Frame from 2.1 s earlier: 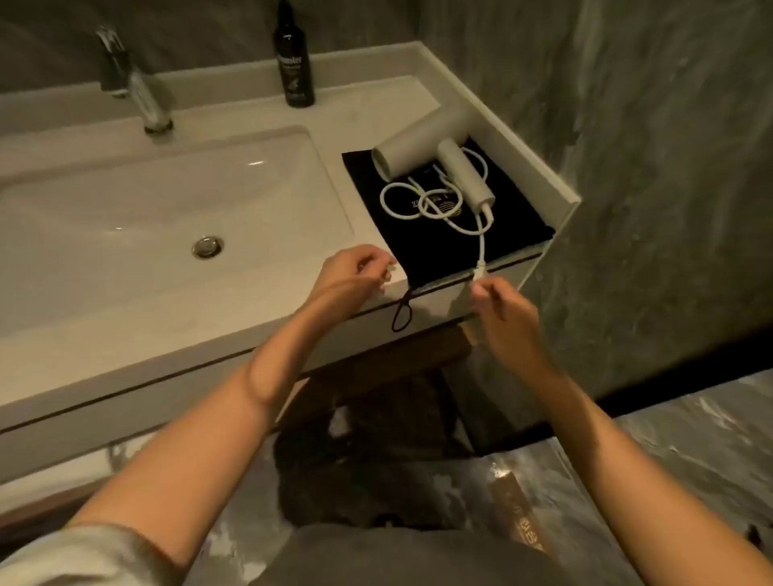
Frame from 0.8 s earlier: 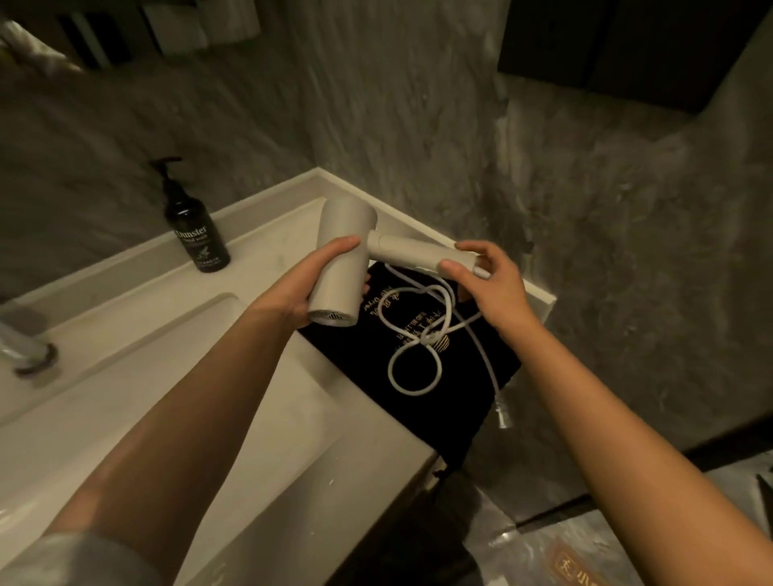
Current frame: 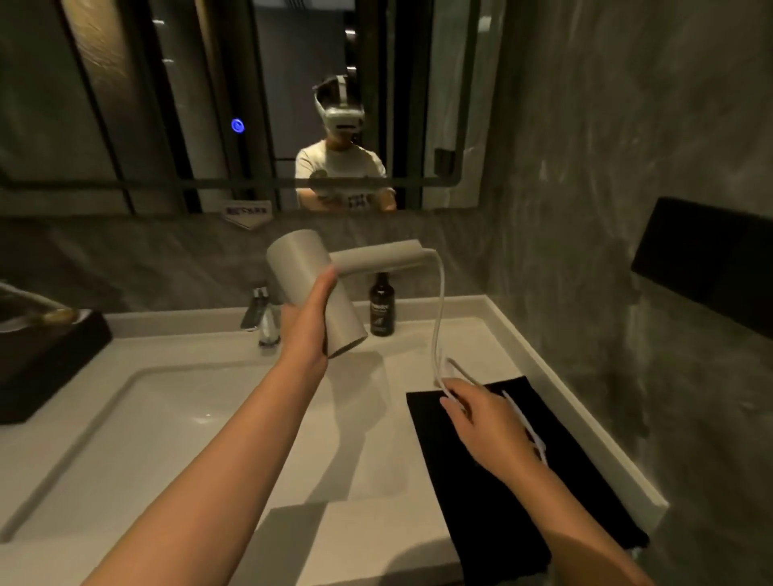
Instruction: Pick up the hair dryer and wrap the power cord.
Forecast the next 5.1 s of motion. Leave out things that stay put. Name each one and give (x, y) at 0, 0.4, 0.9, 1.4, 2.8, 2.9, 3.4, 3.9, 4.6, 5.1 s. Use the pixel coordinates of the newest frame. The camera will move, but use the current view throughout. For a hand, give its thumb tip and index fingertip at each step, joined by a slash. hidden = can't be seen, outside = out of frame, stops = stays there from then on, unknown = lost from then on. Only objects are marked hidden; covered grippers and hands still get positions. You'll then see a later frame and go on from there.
white hair dryer with cord: (329, 273) (294, 243) (254, 232) (272, 187) (261, 212) (262, 217) (284, 216) (252, 196) (269, 206) (283, 179)
left hand: (333, 272)/(313, 290) (306, 245)/(281, 241) (239, 239)/(265, 242) (275, 190)/(270, 203) (272, 213)/(237, 208) (277, 230)/(235, 211) (271, 227)/(284, 218) (262, 196)/(229, 195) (252, 211)/(261, 200) (282, 180)/(298, 195)
right hand: (443, 398)/(435, 387) (377, 264)/(364, 258) (321, 197)/(320, 213) (307, 230)/(301, 227) (321, 284)/(312, 277) (340, 261)/(330, 259) (352, 216)/(351, 210) (336, 259)/(331, 262) (370, 168)/(355, 168) (359, 207)/(334, 219)

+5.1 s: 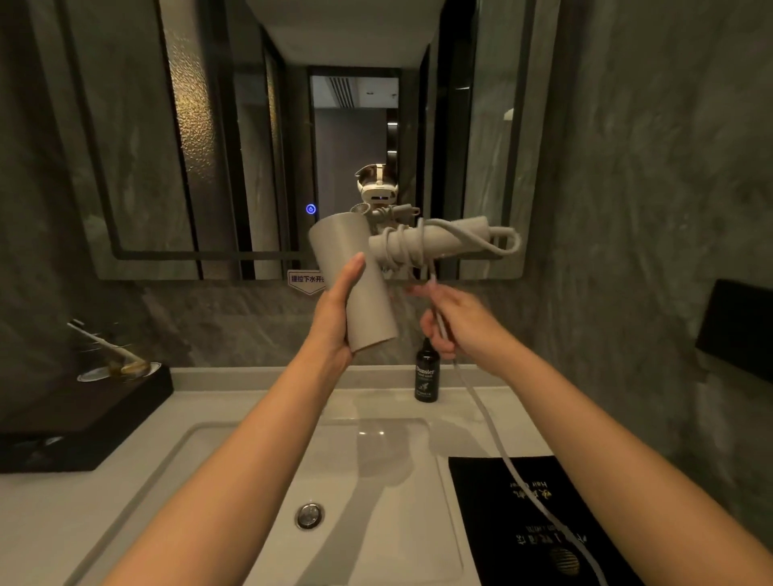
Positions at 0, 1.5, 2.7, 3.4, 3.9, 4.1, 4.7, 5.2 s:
white hair dryer with cord: (366, 260) (373, 275) (379, 257) (396, 315) (383, 274) (385, 292) (383, 330) (391, 351)
left hand: (367, 262)/(374, 271) (374, 278)/(371, 284) (376, 261)/(379, 267) (386, 320)/(389, 304) (382, 275)/(383, 282) (388, 293)/(366, 287) (373, 338)/(386, 338) (375, 342)/(405, 368)
right hand: (429, 283)/(405, 293) (436, 327)/(416, 339) (436, 312)/(422, 333) (483, 270)/(478, 277) (442, 335)/(435, 348) (447, 347)/(442, 350) (490, 325)/(480, 322) (486, 347)/(467, 308)

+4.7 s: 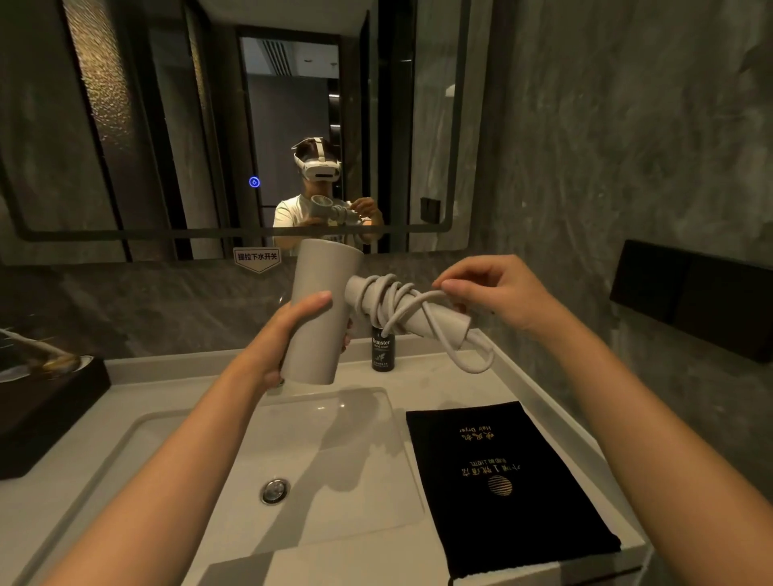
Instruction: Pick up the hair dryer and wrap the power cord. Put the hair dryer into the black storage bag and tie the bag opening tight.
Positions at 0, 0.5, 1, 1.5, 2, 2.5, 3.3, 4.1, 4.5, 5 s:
white hair dryer with cord: (342, 297) (350, 317) (404, 360) (415, 376) (387, 376) (357, 396) (389, 398) (506, 462) stops
left hand: (332, 305)/(345, 306) (334, 311)/(364, 335) (417, 317)/(409, 308) (450, 365)/(444, 329) (424, 359)/(426, 321) (395, 393)/(403, 350) (413, 373)/(400, 336) (531, 425)/(533, 397) (528, 409)/(530, 403) (525, 409)/(530, 402)
right hand: (442, 287)/(432, 284) (439, 306)/(421, 270) (414, 285)/(408, 271) (421, 282)/(416, 276) (453, 272)/(430, 270) (447, 303)/(434, 310) (450, 268)/(429, 277) (527, 349)/(507, 352) (519, 350)/(513, 356) (530, 395)/(545, 413)

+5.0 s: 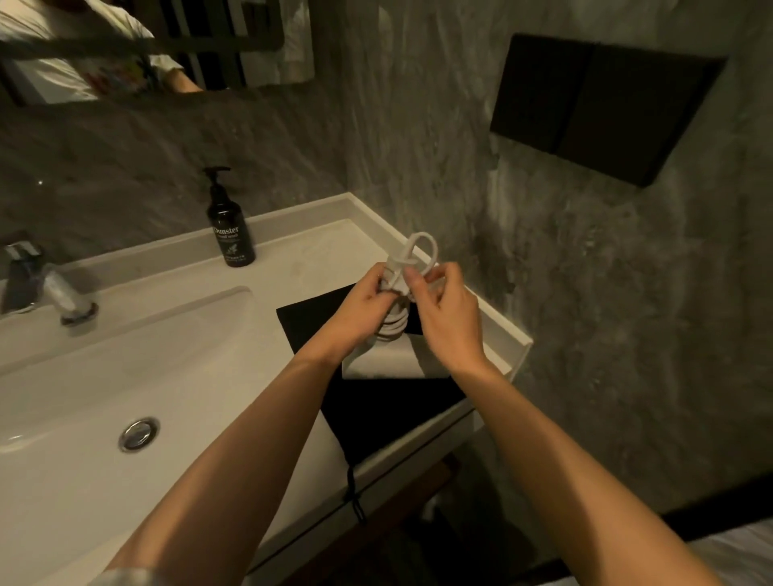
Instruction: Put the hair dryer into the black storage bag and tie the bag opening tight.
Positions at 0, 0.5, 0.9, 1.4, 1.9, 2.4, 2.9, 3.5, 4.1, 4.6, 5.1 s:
left hand: (405, 282)/(410, 272) (402, 265)/(405, 267) (405, 267)/(407, 267) (408, 273)/(408, 268) (418, 280)/(412, 266) (422, 248)/(430, 232) (423, 255)/(433, 239) (435, 281)/(433, 235) (418, 288)/(429, 254) (422, 294)/(423, 261) (407, 336)/(392, 307)
right hand: (408, 269)/(426, 283) (431, 270)/(437, 296) (427, 256)/(441, 287) (417, 261)/(428, 270) (429, 256)/(436, 256) (423, 264)/(436, 267) (425, 267)/(437, 285) (435, 255)/(441, 262) (433, 227)/(431, 242) (424, 236)/(429, 241) (397, 232)/(405, 254)

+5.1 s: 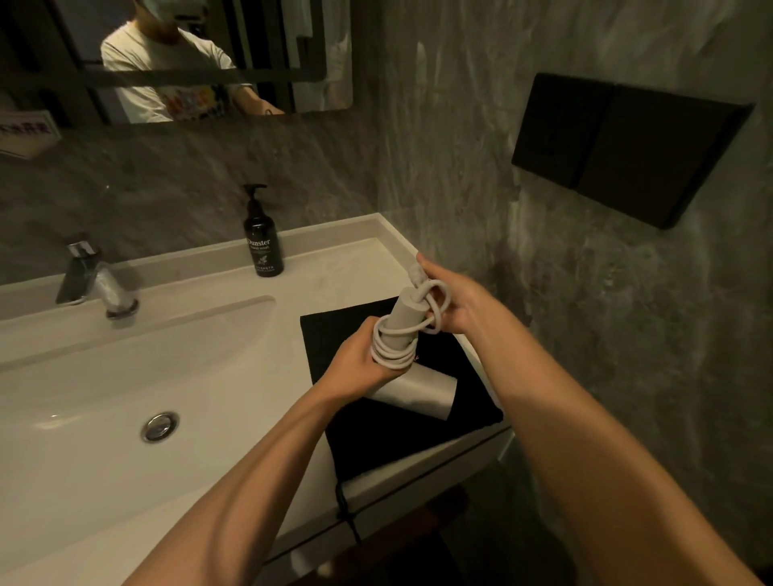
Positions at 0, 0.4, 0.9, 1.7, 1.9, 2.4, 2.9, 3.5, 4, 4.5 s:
white hair dryer with cord: (399, 367) (362, 363) (367, 371) (375, 311) (391, 341) (439, 382) (450, 402) (403, 466) (411, 447) (423, 414)
black drawstring storage bag: (393, 417) (393, 417) (393, 417) (393, 417) (393, 417) (393, 417) (373, 411) (393, 393) (390, 417) (397, 400)
left hand: (414, 360)/(402, 329) (378, 366)/(386, 327) (381, 370)/(396, 330) (362, 318)/(349, 306) (380, 343)/(369, 322) (347, 356)/(352, 352) (376, 463)/(375, 437) (351, 380)/(350, 377) (358, 390)/(361, 383) (355, 372)/(363, 373)
right hand: (414, 256)/(419, 278) (405, 265)/(399, 274) (397, 320)/(415, 326) (438, 350)/(431, 353) (418, 408)/(430, 410) (465, 441)/(466, 446) (489, 464)/(485, 471) (487, 509)/(484, 541) (475, 487)/(461, 493) (450, 441)/(442, 456)

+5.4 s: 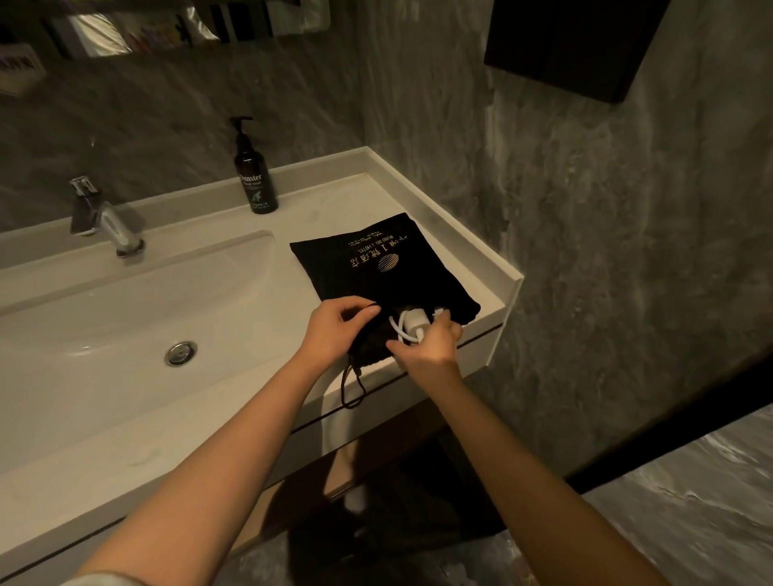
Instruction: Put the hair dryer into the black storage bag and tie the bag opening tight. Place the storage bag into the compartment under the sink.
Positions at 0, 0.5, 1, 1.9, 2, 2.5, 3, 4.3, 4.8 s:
black drawstring storage bag: (386, 278) (384, 275) (381, 280) (372, 223) (369, 224) (343, 228) (348, 239) (352, 237) (347, 249)
left hand: (375, 308)/(383, 305) (378, 324)/(382, 315) (361, 339)/(357, 353) (274, 154)/(271, 173) (276, 146)/(266, 182) (228, 17)/(236, 55) (84, 14)/(99, 40) (322, 148)/(330, 165) (363, 247)/(352, 208)
right hand: (388, 341)/(440, 308) (392, 334)/(428, 317) (465, 308)/(468, 302) (474, 136)/(470, 142) (473, 133)/(468, 140) (305, 126)/(315, 82) (335, 154)/(344, 154) (346, 151)/(346, 165) (334, 87)/(323, 108)

